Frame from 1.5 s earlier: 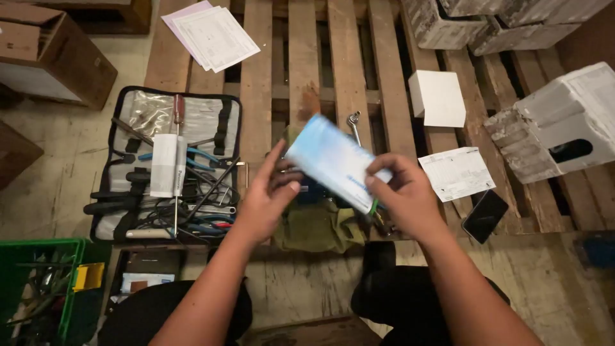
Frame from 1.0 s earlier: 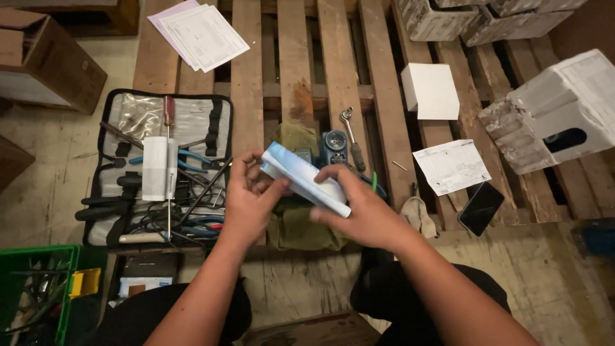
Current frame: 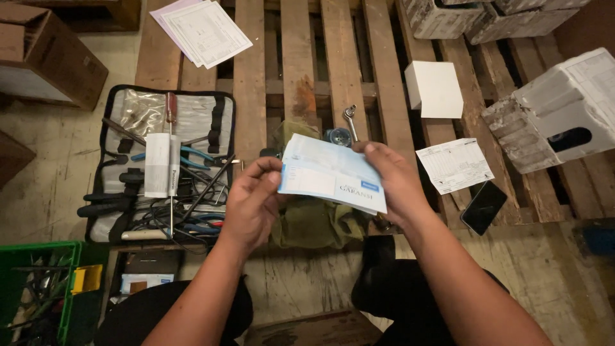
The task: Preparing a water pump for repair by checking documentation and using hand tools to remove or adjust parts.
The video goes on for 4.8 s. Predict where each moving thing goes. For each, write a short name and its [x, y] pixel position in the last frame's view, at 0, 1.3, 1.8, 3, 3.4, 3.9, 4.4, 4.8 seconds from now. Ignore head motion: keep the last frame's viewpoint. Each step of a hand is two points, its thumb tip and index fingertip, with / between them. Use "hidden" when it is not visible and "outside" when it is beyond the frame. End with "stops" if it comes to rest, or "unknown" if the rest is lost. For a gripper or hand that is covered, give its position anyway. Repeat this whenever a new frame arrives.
blue and white warranty card: [332, 175] [336, 184] [298, 166] [335, 150] [337, 147] [335, 146] [232, 131] [229, 133]
blue water pump: [332, 140] [332, 140] [332, 140] [332, 140] [332, 140] [332, 140] [299, 169] [297, 154]
left hand: [275, 173]/[282, 163] [302, 198]/[304, 176] [324, 200]/[318, 195] [290, 176]/[309, 170] [289, 174]/[312, 172] [288, 173]/[310, 172] [191, 150]/[201, 135] [206, 147]/[221, 151]
right hand: [366, 150]/[355, 151] [387, 178]/[353, 134] [307, 219]/[312, 161] [369, 127]/[371, 132] [373, 125]/[372, 129] [374, 126]/[372, 128] [326, 221]/[330, 144] [326, 185]/[332, 113]

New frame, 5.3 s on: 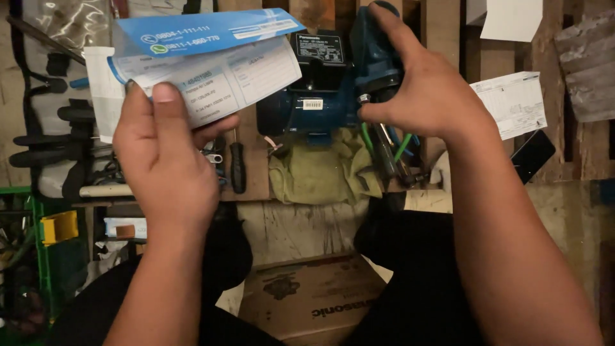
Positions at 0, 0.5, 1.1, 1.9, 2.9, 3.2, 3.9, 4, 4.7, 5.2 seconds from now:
blue and white warranty card: [207, 62] [240, 86] [273, 139] [271, 134] [337, 88] [362, 64] [373, 62] [375, 63] [244, 117] [233, 235]
blue water pump: [327, 91] [341, 89] [344, 91] [347, 105] hidden hidden hidden hidden [329, 116] [329, 116]
left hand: [160, 90]/[183, 82] [193, 96]/[222, 91] [227, 88]/[203, 141] [223, 119]/[221, 127] [271, 112]/[258, 130] [289, 117]/[275, 128] [293, 118]/[283, 124] [295, 122]/[285, 126] [174, 110]/[173, 75] [241, 119]/[246, 145]
right hand: [366, 112]/[372, 6] [363, 122]/[375, 13] [363, 157]/[369, 32] [338, 181]/[370, 65] [442, 51]/[404, 49] [494, 18]/[447, 26] [516, 12]/[467, 13] [519, 13]/[470, 11] [352, 150]/[325, 102] [261, 249]/[255, 180]

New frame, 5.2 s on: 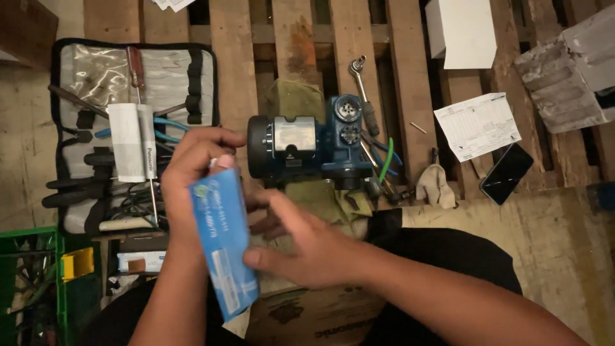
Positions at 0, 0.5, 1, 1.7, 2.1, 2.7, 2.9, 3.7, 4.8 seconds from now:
blue and white warranty card: [225, 245] [255, 197] [341, 110] [318, 108] [321, 106] [319, 135] [319, 134] [323, 99] [200, 152]
blue water pump: [307, 146] [307, 146] [307, 146] [307, 146] [307, 146] [306, 145] [309, 144] [321, 142] [300, 149]
left hand: [228, 154]/[235, 174] [196, 142]/[229, 136] [293, 134]/[256, 92] [281, 169]/[289, 152] [315, 188]/[315, 163] [315, 184]/[310, 161] [311, 189]/[307, 164] [323, 119]/[319, 117] [143, 163]/[111, 148]
right hand: [247, 256]/[245, 203] [278, 219]/[267, 187] [346, 129]/[377, 77] [304, 138]/[311, 125] [326, 128]/[329, 121] [388, 111]/[384, 99] [404, 127]/[401, 115] [314, 189]/[346, 148] [314, 198]/[355, 164]

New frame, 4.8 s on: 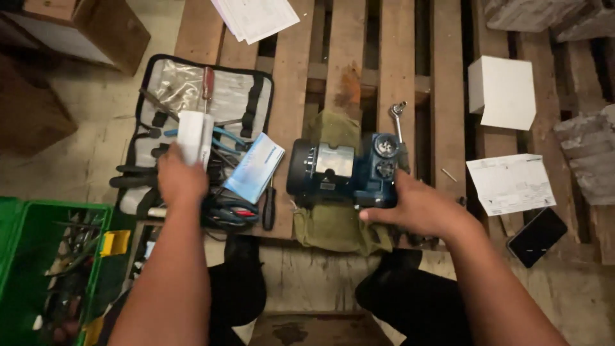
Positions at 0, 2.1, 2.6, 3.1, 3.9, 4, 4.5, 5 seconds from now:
blue water pump: [341, 173] [348, 197] [346, 196] [349, 195] [345, 208] [340, 207] [350, 193] [340, 196]
right hand: [348, 219]/[387, 196] [360, 201]/[402, 170] [363, 175]/[390, 157] [366, 158]/[384, 147] [344, 181]/[365, 155] [342, 183]/[362, 151] [374, 164]/[385, 155] [367, 158]/[379, 157]

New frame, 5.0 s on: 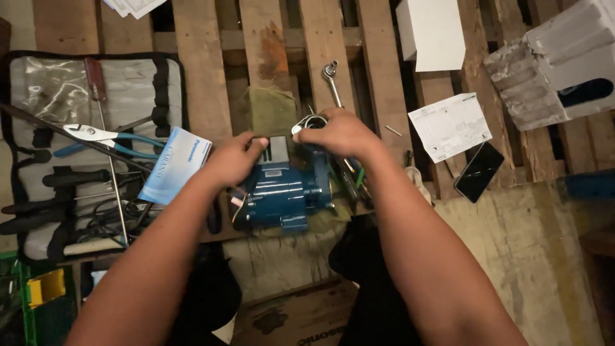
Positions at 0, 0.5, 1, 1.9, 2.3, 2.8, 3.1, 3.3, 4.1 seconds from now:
blue water pump: [283, 185] [281, 187] [279, 186] [299, 180] [307, 181] [290, 182] stops
small beige rag: [418, 185] [418, 185] [418, 185] [418, 185] [418, 185] [418, 185] [418, 185] [417, 185] [363, 158]
left hand: [267, 138]/[263, 141] [262, 142]/[257, 141] [259, 143]/[257, 140] [272, 156]/[255, 131] [304, 146]/[297, 148] [267, 138]/[260, 138] [257, 146]/[250, 145] [256, 148]/[251, 148] [263, 145]/[256, 142]
right hand: [303, 137]/[318, 132] [292, 141]/[307, 128] [290, 128]/[308, 117] [397, 138]/[394, 134] [405, 135]/[402, 129] [386, 137]/[386, 135] [425, 134]/[426, 134] [415, 165]/[424, 165] [352, 160]/[365, 156]

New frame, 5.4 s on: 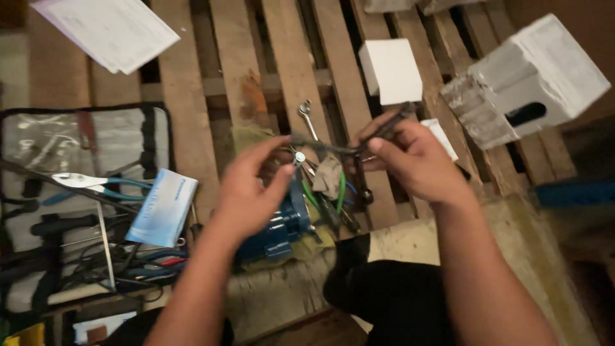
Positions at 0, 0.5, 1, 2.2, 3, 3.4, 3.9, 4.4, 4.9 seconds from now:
blue water pump: [276, 226] [276, 226] [276, 226] [266, 215] [258, 216] [257, 215] [257, 212] stops
black Y-shaped socket wrench: [356, 151] [316, 145] [303, 142] [272, 151] [267, 137] [274, 140] [292, 140] [309, 107] [321, 126]
left hand: [286, 170]/[288, 143] [264, 153]/[270, 134] [257, 148]/[259, 136] [263, 169]/[265, 156] [308, 242]/[280, 201] [296, 243]/[287, 204] [294, 244]/[291, 207] [303, 244]/[289, 209] [311, 212]/[288, 195]
right hand: [370, 140]/[362, 133] [321, 131]/[318, 124] [311, 124]/[310, 120] [291, 144]/[272, 129] [274, 149]/[280, 142] [248, 151]/[268, 139] [262, 156]/[266, 152] [298, 123]/[294, 117] [308, 137]/[321, 126]

